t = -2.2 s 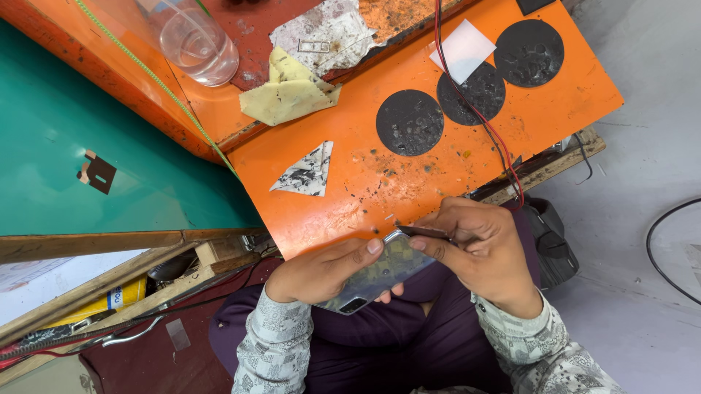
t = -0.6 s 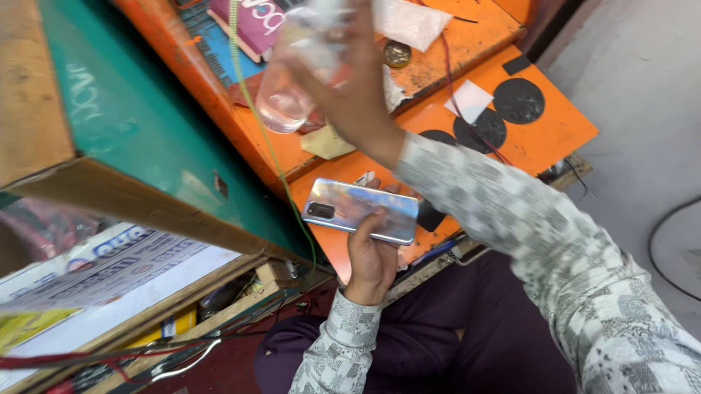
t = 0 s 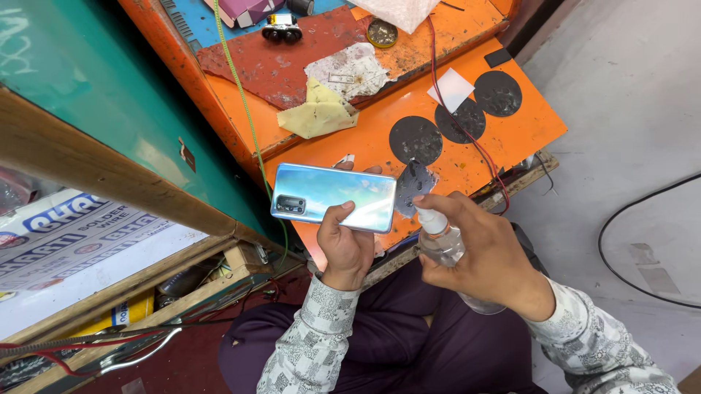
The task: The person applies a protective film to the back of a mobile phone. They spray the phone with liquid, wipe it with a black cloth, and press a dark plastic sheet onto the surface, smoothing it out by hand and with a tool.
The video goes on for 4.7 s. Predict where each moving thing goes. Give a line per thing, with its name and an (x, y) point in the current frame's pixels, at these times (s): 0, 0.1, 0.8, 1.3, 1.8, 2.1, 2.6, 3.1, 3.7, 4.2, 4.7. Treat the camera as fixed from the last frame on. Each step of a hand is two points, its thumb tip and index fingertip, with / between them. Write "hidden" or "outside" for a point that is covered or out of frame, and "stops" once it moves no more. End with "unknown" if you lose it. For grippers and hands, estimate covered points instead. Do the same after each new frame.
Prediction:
iridescent blue smartphone: (334, 198) (333, 199) (331, 201) (332, 198) (317, 202) (328, 209) (340, 204) (344, 208) (347, 203) stops
clear spray bottle: (456, 258) (457, 261) (460, 2) (268, 26) (240, 51) stops
left hand: (350, 203)/(348, 164) (350, 204)/(348, 164) (346, 202)/(349, 171) (345, 195)/(348, 167) (340, 191)/(333, 168) (356, 198)/(345, 173) (374, 198)/(359, 178) (378, 201)/(363, 181) (382, 198)/(367, 178) stops
right hand: (422, 259)/(422, 198) (422, 256)/(425, 197) outside outside (427, 112)/(441, 83) (422, 189)/(408, 215) (418, 193)/(407, 225) (418, 195)/(403, 226) (420, 188)/(410, 219) (420, 188)/(420, 220) (417, 188)/(414, 219)

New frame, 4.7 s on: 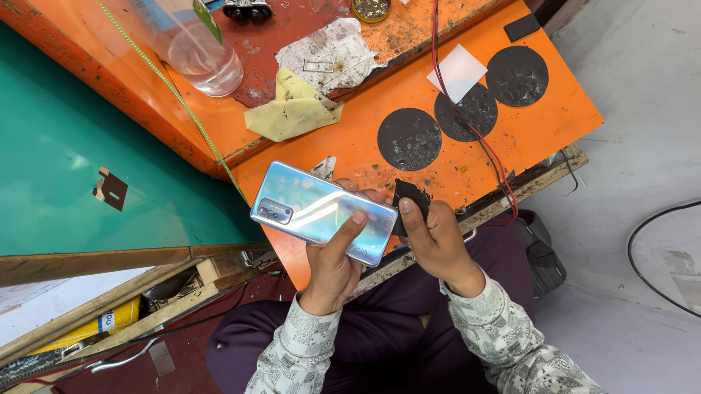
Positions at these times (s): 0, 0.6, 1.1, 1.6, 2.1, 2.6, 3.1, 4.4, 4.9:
iridescent blue smartphone: (324, 213) (322, 214) (328, 212) (318, 207) (308, 228) (307, 223) (308, 225) (319, 230) (309, 230)
small black plastic sheet: (410, 207) (408, 210) (407, 212) (405, 208) (378, 260) (375, 253) (377, 255) (386, 258) (390, 256)
left hand: (362, 215)/(353, 189) (361, 216)/(352, 191) (365, 219)/(357, 192) (356, 218)/(333, 182) (317, 203)/(250, 178) (317, 195)/(253, 173) (318, 197)/(257, 174) (339, 209)/(277, 175) (321, 202)/(259, 180)
right hand: (406, 203)/(402, 235) (402, 207)/(398, 241) (402, 208)/(408, 240) (402, 210)/(399, 238) (368, 258)/(384, 267) (367, 251)/(377, 258) (368, 250)/(374, 263) (363, 259)/(388, 265) (365, 241)/(379, 254)

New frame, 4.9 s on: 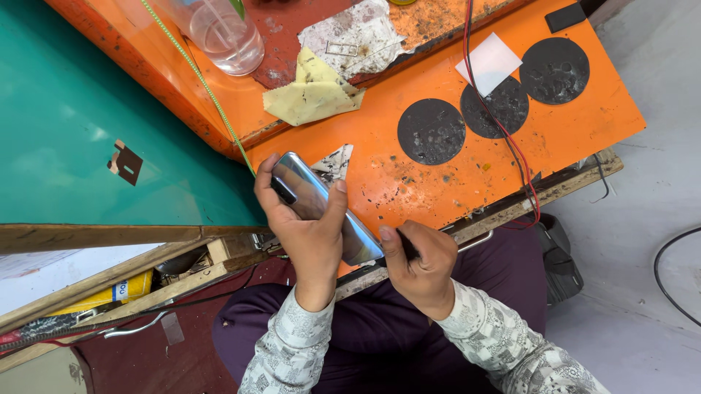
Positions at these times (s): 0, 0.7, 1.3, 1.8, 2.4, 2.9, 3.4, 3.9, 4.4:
iridescent blue smartphone: (326, 210) (327, 209) (338, 208) (328, 205) (342, 210) (329, 203) (343, 209) (342, 209) (338, 205)
small black plastic sheet: (406, 244) (407, 243) (394, 233) (404, 233) (400, 224) (393, 235) (400, 216) (395, 224) (395, 234)
left hand: (341, 183)/(280, 155) (341, 181)/(278, 157) (364, 189)/(305, 145) (346, 178)/(282, 149) (364, 185)/(307, 146) (350, 173)/(293, 140) (366, 183)/(309, 144) (365, 182)/(309, 145) (360, 177)/(302, 142)
right hand: (382, 226)/(395, 241) (388, 222)/(396, 237) (369, 224)/(393, 240) (382, 209)/(393, 234) (375, 205)/(388, 230) (377, 212)/(390, 236) (381, 195)/(391, 218) (374, 209)/(390, 232) (374, 214)/(389, 238)

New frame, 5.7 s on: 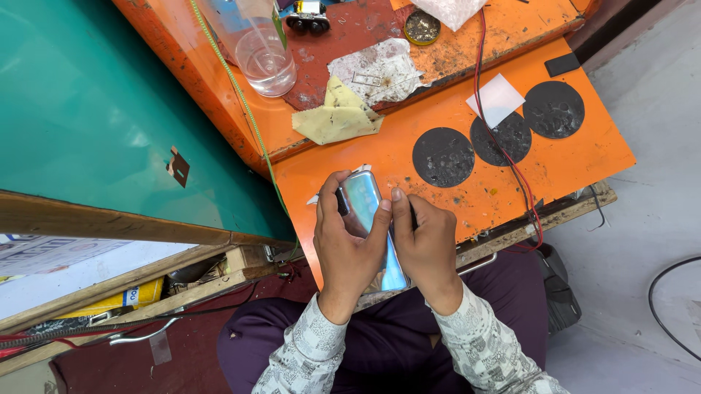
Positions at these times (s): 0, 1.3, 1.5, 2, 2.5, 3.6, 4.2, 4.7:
iridescent blue smartphone: (370, 230) (370, 226) (376, 222) (391, 232) (400, 244) (408, 253) (412, 257) (408, 252)
small black plastic sheet: (411, 214) (389, 192) (394, 180) (439, 199) (458, 226) (465, 231) (467, 234) (465, 224)
left hand: (388, 202)/(343, 172) (370, 214)/(319, 171) (377, 219)/(340, 177) (388, 227)/(404, 204) (353, 206)/(432, 219) (369, 210)/(441, 240) (375, 209)/(446, 241) (370, 212)/(439, 244)
right hand: (394, 192)/(402, 224) (387, 251)/(397, 216) (396, 238)/(400, 207) (441, 211)/(431, 208) (460, 206)/(442, 232) (467, 207)/(465, 240) (469, 204)/(468, 234) (470, 198)/(460, 229)

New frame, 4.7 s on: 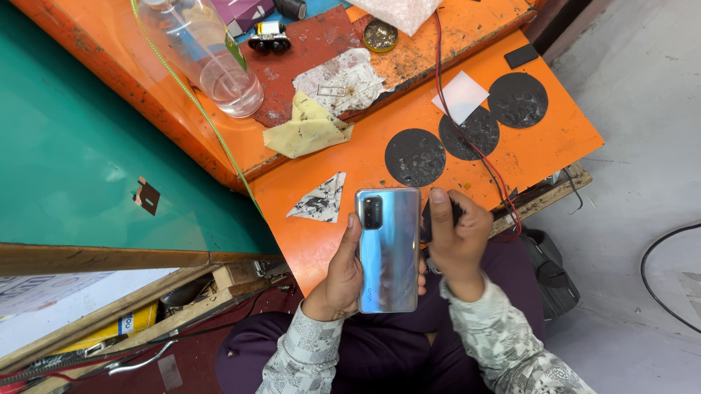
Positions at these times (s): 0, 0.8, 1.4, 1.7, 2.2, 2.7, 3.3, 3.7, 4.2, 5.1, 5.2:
iridescent blue smartphone: (388, 251) (354, 230) (341, 232) (346, 235) (348, 239) (344, 235) (364, 241) (377, 238) (397, 258) (310, 230) (310, 229)
small black plastic sheet: (440, 218) (356, 191) (356, 191) (356, 191) (356, 191) (356, 191) (400, 202) (425, 200) (450, 205) (411, 231) (408, 232)
clear spray bottle: (208, 55) (208, 55) (365, 57) (447, 270) (447, 293) (241, 37) (245, 71) stops
left hand: (347, 216)/(418, 240) (297, 212)/(373, 200) (281, 222)/(353, 199) (278, 227)/(359, 194) (275, 228)/(362, 206) (279, 221)/(358, 209) (312, 210)/(390, 207) (330, 214)/(404, 209) (362, 225)/(428, 242) (235, 242)/(320, 195) (235, 241)/(320, 196)
right hand: (439, 192)/(436, 223) (371, 138)/(403, 73) (340, 83)/outside (413, 257)/(405, 185) (428, 273)/(419, 182) (211, 25)/outside (405, 185)/(397, 193) (418, 190)/(411, 222) (435, 193)/(432, 218) (402, 235)/(400, 250) (400, 237)/(397, 249)

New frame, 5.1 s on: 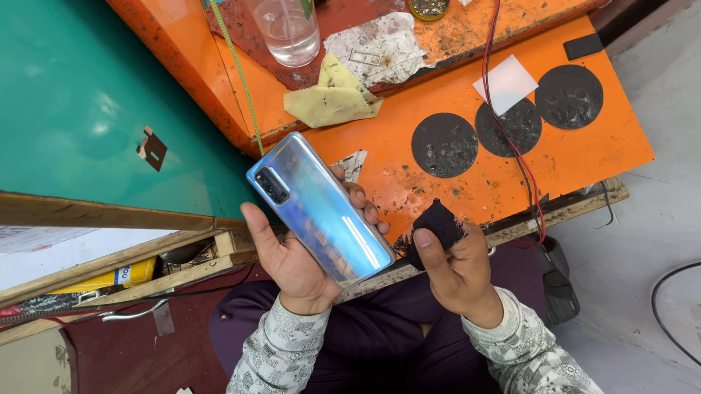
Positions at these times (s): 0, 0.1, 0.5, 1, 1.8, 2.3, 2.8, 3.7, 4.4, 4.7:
iridescent blue smartphone: (321, 210) (321, 210) (315, 210) (302, 214) (315, 214) (307, 216) (333, 219) (328, 231) (315, 232) (320, 211)
small black plastic sheet: (434, 231) (430, 232) (408, 234) (388, 248) (398, 227) (383, 240) (408, 224) (414, 209) (408, 222) (414, 208)
left hand: (238, 210)/(338, 174) (238, 209)/(338, 174) (231, 221)/(326, 170) (229, 242)/(310, 189) (256, 233)/(332, 182) (251, 241)/(317, 186) (269, 237)/(340, 185) (283, 271)/(333, 202) (276, 274)/(314, 199) (290, 232)/(322, 165)
right hand: (421, 233)/(415, 248) (419, 235)/(411, 246) (392, 238)/(394, 255) (381, 251)/(372, 267) (408, 224)/(391, 246) (396, 233)/(374, 251) (435, 218)/(400, 234) (430, 205)/(407, 233) (408, 218)/(398, 247) (415, 205)/(400, 230)

